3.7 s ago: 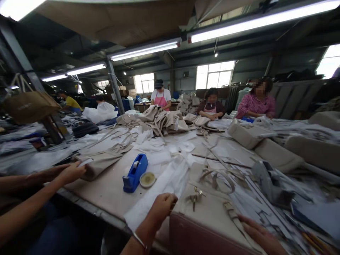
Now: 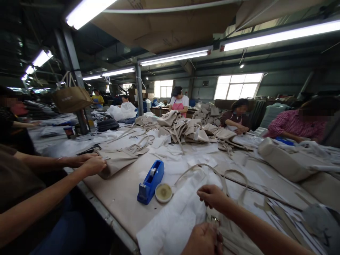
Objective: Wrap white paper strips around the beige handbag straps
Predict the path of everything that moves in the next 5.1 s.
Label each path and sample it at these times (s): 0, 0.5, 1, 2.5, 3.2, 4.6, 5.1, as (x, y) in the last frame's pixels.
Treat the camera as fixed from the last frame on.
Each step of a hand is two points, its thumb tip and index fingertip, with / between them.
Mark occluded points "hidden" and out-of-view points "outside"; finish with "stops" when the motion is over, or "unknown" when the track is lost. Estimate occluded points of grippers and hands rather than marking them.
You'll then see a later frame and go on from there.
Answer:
beige handbag with gold zipper and buckle: (234, 237) (212, 189) (208, 194) outside outside hidden hidden
white wrapping paper piece: hidden (175, 165) (184, 156) (224, 237) (219, 231) hidden hidden
left hand: (217, 217)/(222, 240) (164, 184)/(170, 197) (160, 176)/(169, 182) (227, 224)/(236, 233) (223, 225)/(226, 244) unknown
right hand: (199, 193)/(198, 198) (174, 175)/(171, 168) (189, 157)/(186, 156) (214, 225)/(223, 241) (226, 233)/(226, 236) outside unknown

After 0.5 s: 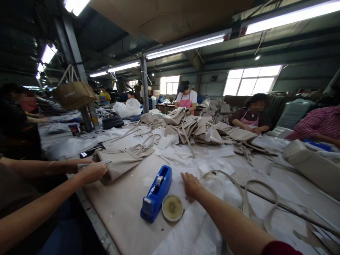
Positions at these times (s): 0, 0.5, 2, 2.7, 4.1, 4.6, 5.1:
beige handbag with gold zipper and buckle: (255, 230) (259, 252) hidden outside hidden hidden hidden
white wrapping paper piece: (186, 172) (198, 163) outside outside hidden hidden outside
left hand: (176, 208)/(185, 230) (172, 207)/(185, 210) outside outside unknown
right hand: (185, 185)/(181, 175) (206, 166)/(201, 164) outside outside outside unknown

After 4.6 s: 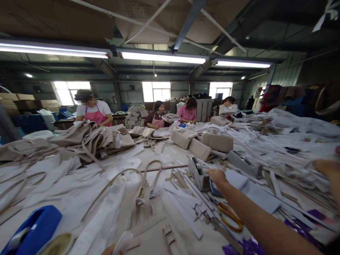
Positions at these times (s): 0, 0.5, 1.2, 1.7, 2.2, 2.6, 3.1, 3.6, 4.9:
white wrapping paper piece: hidden (118, 250) outside outside outside outside outside outside hidden

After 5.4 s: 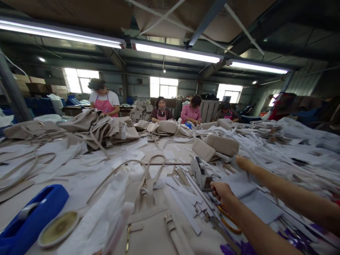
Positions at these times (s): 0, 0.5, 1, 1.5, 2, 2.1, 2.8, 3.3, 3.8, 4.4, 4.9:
white wrapping paper piece: hidden (115, 234) (113, 242) (111, 242) (114, 241) (115, 240) (115, 239) (109, 242) (101, 252) (109, 238) (126, 235)

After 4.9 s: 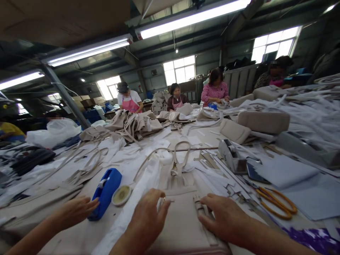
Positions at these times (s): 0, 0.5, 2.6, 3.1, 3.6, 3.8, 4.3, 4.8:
beige handbag with gold zipper and buckle: (183, 223) (192, 226) hidden hidden (173, 194) (180, 211) (184, 224) (183, 227)
white wrapping paper piece: hidden hidden (192, 140) (192, 149) (193, 172) (197, 191) (196, 195) (183, 186)
left hand: (168, 202)/(167, 202) (208, 191)/(204, 199) unknown
right hand: (202, 217)/(201, 209) (210, 232)/(202, 219) (191, 144)/(192, 140) unknown

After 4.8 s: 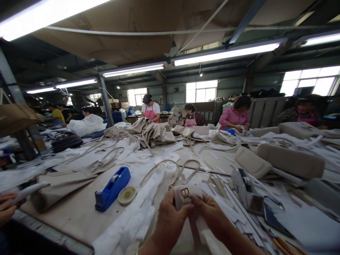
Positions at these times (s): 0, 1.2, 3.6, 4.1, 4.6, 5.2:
beige handbag with gold zipper and buckle: (186, 237) (187, 244) hidden hidden (177, 212) (177, 229)
white wrapping paper piece: (191, 198) (195, 209) hidden hidden (207, 208) (213, 217)
left hand: (190, 206)/(186, 194) (200, 205)/(201, 214) unknown
right hand: (192, 196)/(185, 198) (197, 202)/(193, 208) (251, 174)/(252, 180) (261, 190)/(259, 196) (259, 205)/(263, 214) (213, 209)/(219, 226)

